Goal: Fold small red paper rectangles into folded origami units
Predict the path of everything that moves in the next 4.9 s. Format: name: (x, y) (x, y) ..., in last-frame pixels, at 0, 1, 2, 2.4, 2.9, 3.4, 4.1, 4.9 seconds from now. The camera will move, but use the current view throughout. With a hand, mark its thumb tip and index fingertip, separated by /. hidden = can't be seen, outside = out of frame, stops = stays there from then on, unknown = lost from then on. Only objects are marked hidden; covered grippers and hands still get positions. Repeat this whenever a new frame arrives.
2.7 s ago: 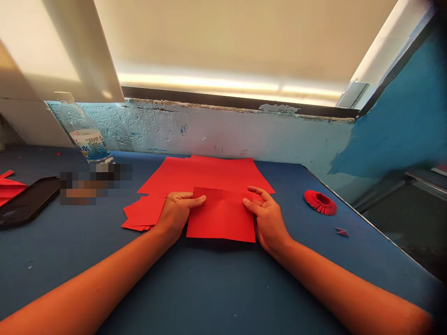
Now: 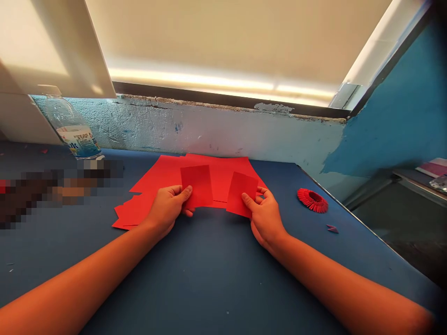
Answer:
small red paper rectangle: (242, 195) (222, 203) (221, 249) (202, 285) (186, 269) (192, 278) (201, 282) (201, 286)
small red paper rectangle: (197, 186) (218, 204) (140, 217) stops
left hand: (197, 187)/(195, 200) (214, 198)/(213, 192) (130, 206)/(117, 187) (190, 297)/(200, 277) (187, 275)/(188, 267) (196, 283)/(200, 274) (194, 288)/(195, 278) (187, 282)/(171, 303)
right hand: (244, 192)/(253, 186) (237, 195)/(238, 191) (234, 252)/(245, 221) (216, 290)/(230, 248) (205, 316)/(189, 297) (211, 291)/(213, 297) (217, 276)/(213, 264) (217, 275)/(213, 273)

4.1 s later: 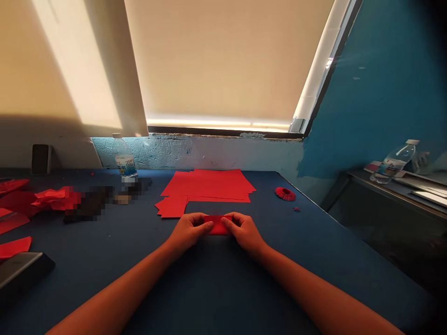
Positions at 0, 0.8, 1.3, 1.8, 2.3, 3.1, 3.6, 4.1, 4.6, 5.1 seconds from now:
left hand: (215, 223)/(214, 227) (212, 221)/(204, 235) (210, 219)/(206, 232) (210, 220)/(209, 231) (210, 219)/(205, 233) (211, 219)/(205, 232) (210, 219)/(206, 231) (209, 217)/(209, 226) (207, 217)/(206, 227) (209, 221)/(207, 229)

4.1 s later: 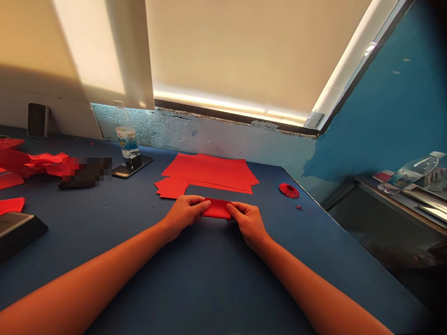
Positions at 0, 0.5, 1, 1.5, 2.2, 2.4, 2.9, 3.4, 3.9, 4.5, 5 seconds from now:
small red paper rectangle: (218, 208) (216, 211) (215, 214) (217, 219) (216, 218) (215, 215) (213, 220) (209, 222) (215, 212) (219, 207) (215, 211)
left hand: (211, 202)/(208, 211) (208, 201)/(205, 211) (209, 205)/(207, 214) (212, 210)/(208, 220) (218, 213)/(218, 213) (218, 215)/(215, 218) (217, 217)/(212, 223) (215, 221)/(210, 223) (215, 211)/(212, 217) (209, 198)/(209, 202) (214, 204)/(209, 216)
right hand: (229, 205)/(224, 211) (228, 206)/(223, 209) (226, 209)/(223, 213) (223, 212)/(219, 216) (222, 212)/(217, 215) (222, 211)/(217, 213) (220, 214)/(215, 217) (219, 220)/(219, 226) (222, 210)/(222, 217) (227, 206)/(225, 213) (224, 209)/(224, 216)

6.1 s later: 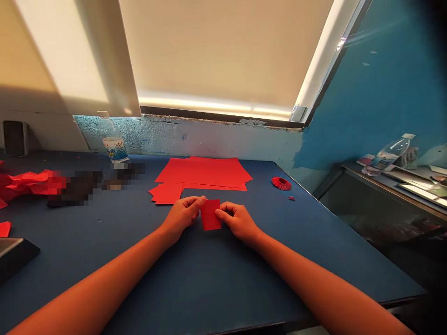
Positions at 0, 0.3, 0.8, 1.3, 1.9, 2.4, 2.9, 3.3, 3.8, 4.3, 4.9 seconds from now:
small red paper rectangle: (211, 214) (212, 214) (216, 209) (215, 207) (218, 207) (221, 197) (217, 198) stops
left hand: (204, 199)/(205, 207) (201, 196)/(202, 209) (214, 215)/(207, 227) (212, 209)/(208, 219) (209, 209)/(205, 218) (216, 193)/(214, 196) (216, 190)/(215, 195) (218, 188)/(216, 194) (219, 187)/(216, 193) (217, 189)/(215, 194) (212, 181)/(212, 185)
right hand: (219, 211)/(220, 218) (219, 210)/(220, 217) (223, 205)/(222, 211) (222, 204)/(222, 211) (223, 204)/(227, 196) (218, 191)/(220, 192) (220, 188)/(220, 187) (219, 189)/(223, 183) stops

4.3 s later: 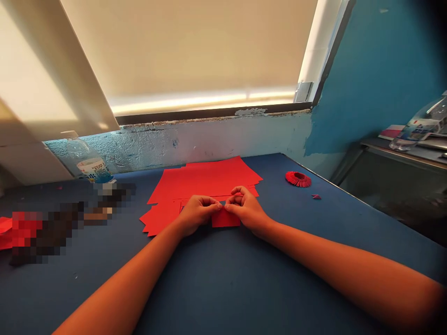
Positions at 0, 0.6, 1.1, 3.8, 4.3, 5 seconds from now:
small red paper rectangle: (225, 216) (223, 212) (223, 216) (220, 208) (221, 212) (221, 217)
left hand: (222, 205)/(220, 211) (214, 196)/(215, 200) (221, 204)/(219, 210) (212, 182)/(208, 170) (221, 202)/(218, 208) (220, 206)/(219, 212)
right hand: (226, 205)/(231, 195) (227, 203)/(230, 191) (225, 204)/(231, 194) (228, 199)/(231, 189) (229, 196)/(228, 200) (223, 206)/(221, 211)

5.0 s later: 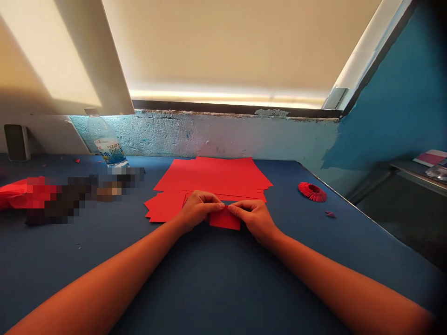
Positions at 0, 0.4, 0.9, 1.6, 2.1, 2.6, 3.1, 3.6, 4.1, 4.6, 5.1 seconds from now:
small red paper rectangle: (225, 218) (225, 209) (233, 201) (233, 207) (229, 196) (229, 202) (229, 204) (230, 200) (228, 210) (230, 216) (230, 212)
left hand: (225, 206)/(223, 212) (219, 201)/(219, 206) (222, 214)/(228, 189) (225, 207)/(227, 202) (220, 195)/(218, 197) (222, 196)/(220, 191) (225, 202)/(226, 190) (225, 202)/(227, 198) (227, 205)/(228, 204) (227, 207)/(228, 211) (226, 204)/(228, 205)
right hand: (229, 207)/(226, 211) (234, 201)/(231, 195) (238, 198)/(244, 187) (237, 198)/(240, 192) (240, 194)/(239, 189) (237, 197)/(239, 191) (232, 204)/(234, 192) (234, 200)/(233, 196) (231, 204)/(229, 204) (232, 206)/(232, 210) (232, 204)/(231, 208)

